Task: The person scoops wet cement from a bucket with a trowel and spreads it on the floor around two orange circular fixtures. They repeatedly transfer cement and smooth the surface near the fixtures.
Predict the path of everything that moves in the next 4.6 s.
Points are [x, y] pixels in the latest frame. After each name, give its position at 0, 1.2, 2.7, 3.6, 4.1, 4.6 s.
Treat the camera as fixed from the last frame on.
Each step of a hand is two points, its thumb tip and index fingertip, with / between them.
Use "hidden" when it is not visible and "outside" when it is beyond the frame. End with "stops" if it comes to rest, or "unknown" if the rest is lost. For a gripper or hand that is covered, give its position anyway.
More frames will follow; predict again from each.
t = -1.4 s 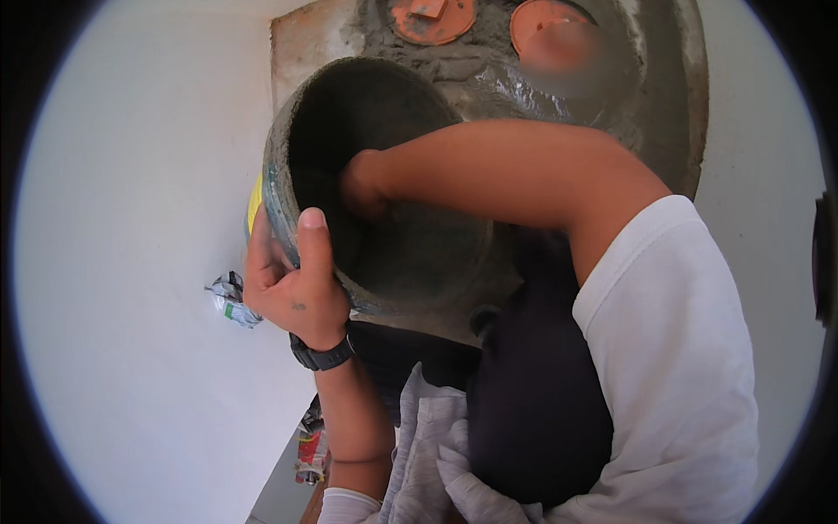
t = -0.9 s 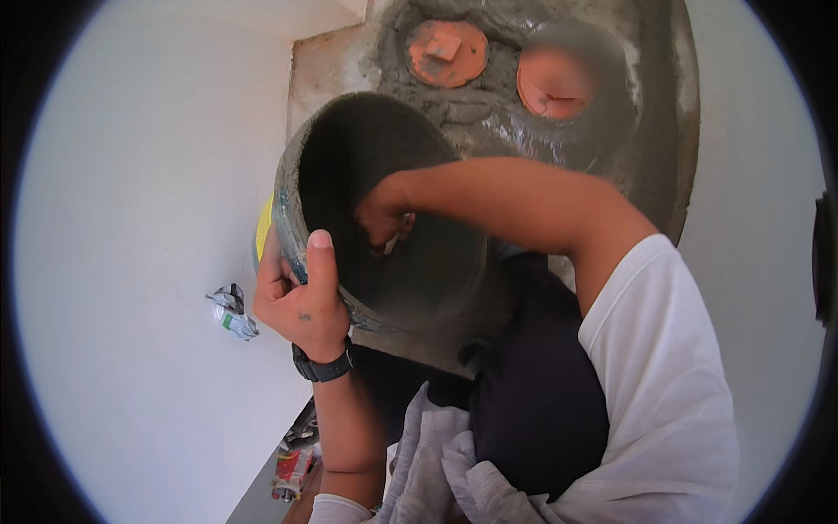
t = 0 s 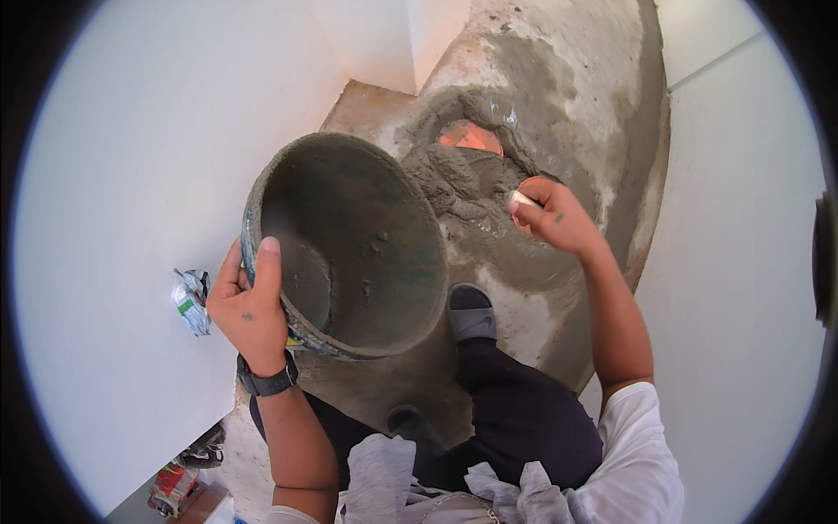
green bucket with yellow label: [340, 246] [350, 266] [391, 268] [322, 268] [314, 270] [297, 269]
trowel with pale handle: [495, 186] [373, 287] [344, 304] [494, 211] [469, 200] [407, 225]
left hand: [267, 241]/[250, 232] [334, 273]/[295, 246] [330, 283]/[295, 247] [233, 291]/[219, 269] [234, 291]/[220, 271] [304, 260]/[273, 244]
right hand: [511, 208]/[520, 215] [382, 321]/[383, 323] [348, 300]/[350, 289] [519, 231]/[522, 243] [474, 240]/[483, 221] [427, 264]/[427, 247]

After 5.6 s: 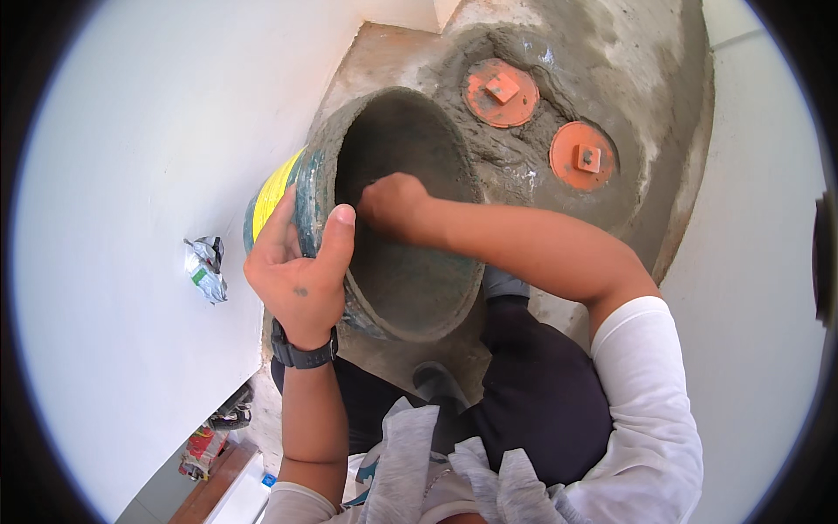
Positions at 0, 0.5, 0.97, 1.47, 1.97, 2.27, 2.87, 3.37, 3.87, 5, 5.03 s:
green bucket with yellow label: [364, 210] [367, 212] [410, 193] [615, 8] [623, 14] outside outside outside outside hidden hidden
trowel with pale handle: [367, 193] [384, 273] [591, 203] [670, 208] [665, 208] [651, 149] [608, 141] [559, 133] [573, 130] [537, 225] [537, 223]
left hand: [341, 211]/[300, 187] [328, 219]/[293, 196] [279, 151]/[275, 139] unknown
right hand: [380, 221]/[384, 220] [405, 276]/[423, 270] [634, 214]/[615, 231] [690, 227]/[673, 233] [682, 229]/[665, 225] [657, 174]/[647, 179] [623, 170]/[634, 179] [581, 162]/[596, 161] [594, 163]/[611, 160] [555, 245]/[577, 240] [555, 243]/[576, 239]

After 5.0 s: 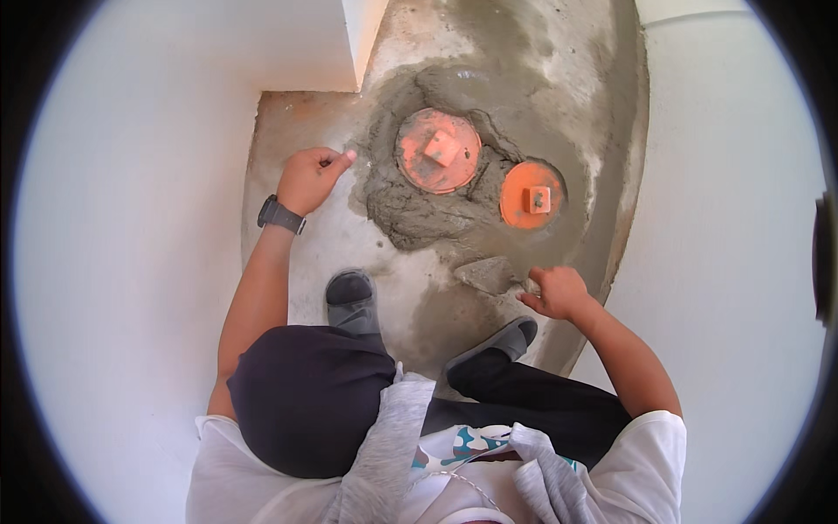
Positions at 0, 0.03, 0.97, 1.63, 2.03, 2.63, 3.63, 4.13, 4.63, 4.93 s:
trowel with pale handle: [500, 279] [500, 278] [446, 281] [442, 259] [441, 239] [433, 259] [433, 262] [425, 140] [418, 119] [448, 106]
left hand: [349, 161]/[339, 166] [348, 163]/[339, 167] [342, 177]/[342, 175] [353, 161]/[346, 158] [344, 167]/[338, 167] [341, 210]/[331, 218] [330, 212]/[328, 212] [316, 196]/[316, 197] stops
right hand: [522, 297]/[539, 284] [521, 296]/[539, 284] [468, 302]/[491, 291] [455, 285]/[479, 281] [451, 267]/[478, 275] [444, 283]/[472, 288] [447, 282]/[467, 289] [405, 151]/[407, 165] [379, 128]/[391, 143] [424, 132]/[440, 138]

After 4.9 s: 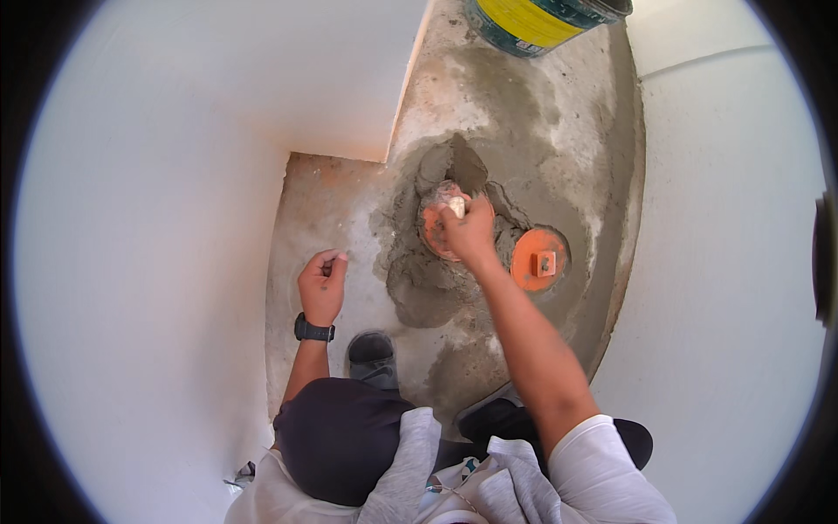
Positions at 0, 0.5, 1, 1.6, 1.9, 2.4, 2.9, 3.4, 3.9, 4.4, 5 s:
trowel with pale handle: [463, 178] [496, 279] [428, 304] [400, 268] [407, 297] [412, 288] [425, 292] [428, 315] [411, 305] [399, 312] [455, 321]
left hand: [342, 256]/[341, 254] [359, 284]/[356, 279] [325, 283]/[322, 280] [331, 256]/[329, 256] [331, 254]/[328, 253] [331, 250]/[328, 249] [325, 243]/[322, 241] [328, 245]/[324, 243] [327, 248]/[324, 244] [336, 241]/[331, 237] [382, 237]/[377, 245]
right hand: [441, 204]/[455, 208] [516, 308]/[533, 291] [442, 330]/[459, 319] [416, 266]/[410, 291] [425, 292]/[425, 319] [420, 311]/[443, 312] [434, 329]/[454, 324] [440, 346]/[459, 340] [432, 317]/[439, 333] [417, 333]/[423, 337] [468, 356]/[485, 350]

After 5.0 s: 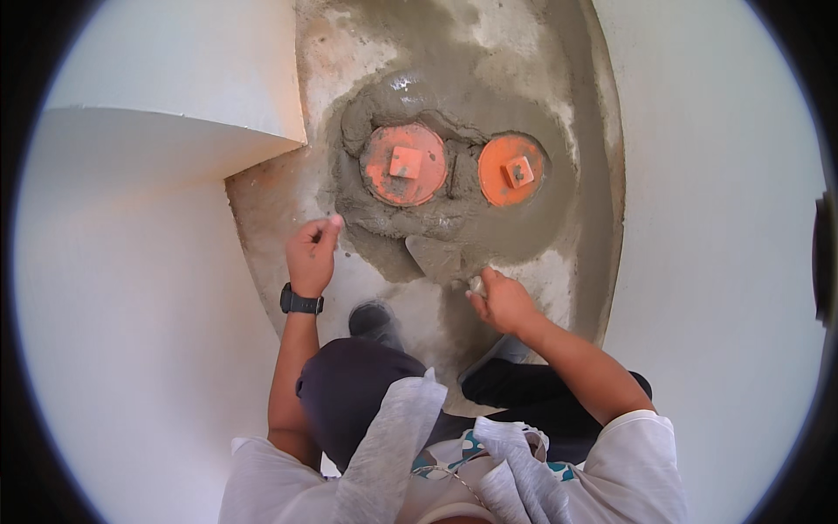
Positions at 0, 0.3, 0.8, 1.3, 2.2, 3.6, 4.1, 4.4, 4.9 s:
trowel with pale handle: [445, 265] [413, 257] [457, 245] [432, 250] [483, 259] [477, 242] [471, 276] [500, 267] [501, 280]
left hand: [333, 218]/[335, 226] [318, 233]/[325, 242] [364, 239]/[362, 246] [340, 238]/[345, 240] [379, 238]/[380, 241] [377, 233]/[384, 226] [383, 230]/[380, 221] [380, 227]/[377, 218] [367, 218]/[367, 210]
right hand: [470, 296]/[486, 284] [434, 292]/[451, 280] [470, 276]/[488, 272] [444, 291]/[461, 280] [496, 286]/[513, 285] [482, 272]/[498, 276] [485, 304]/[502, 302] [495, 295]/[499, 309] [469, 308]/[482, 312]

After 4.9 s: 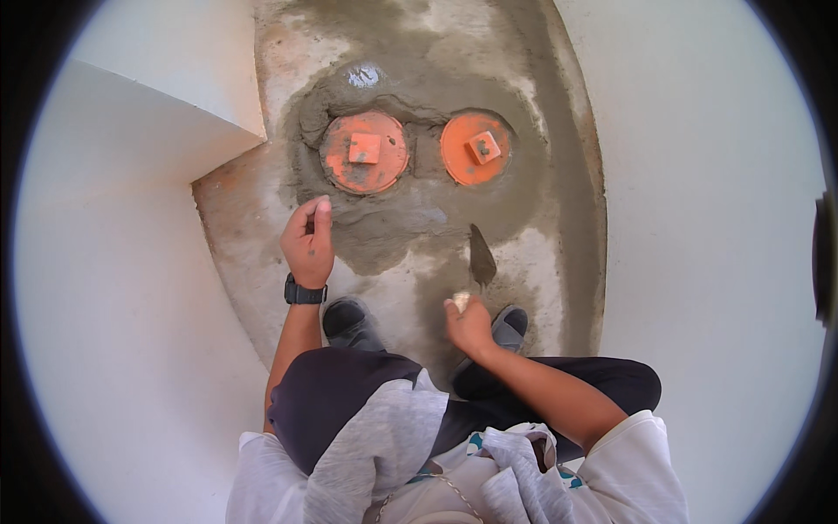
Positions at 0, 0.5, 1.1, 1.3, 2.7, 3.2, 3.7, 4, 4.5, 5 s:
trowel with pale handle: [478, 266] [437, 248] [430, 250] [411, 245] [406, 208] [412, 207] [424, 199] [406, 197] [421, 189] [439, 191]
left hand: [323, 205]/[324, 199] [285, 210]/[290, 207] [271, 216]/[278, 223] [276, 217]/[285, 225] [285, 224]/[294, 228] [287, 230]/[300, 232] [285, 227]/[298, 229] [285, 226]/[299, 230] [287, 224]/[302, 227] [299, 227]/[310, 231]
right hand: [447, 299]/[462, 303] [402, 295]/[420, 299] [460, 288]/[474, 273] [432, 272]/[446, 255] [431, 221]/[449, 209] [434, 204]/[457, 201] [449, 201]/[469, 195] [433, 202]/[453, 190] [454, 187]/[468, 183] [459, 189]/[481, 180]

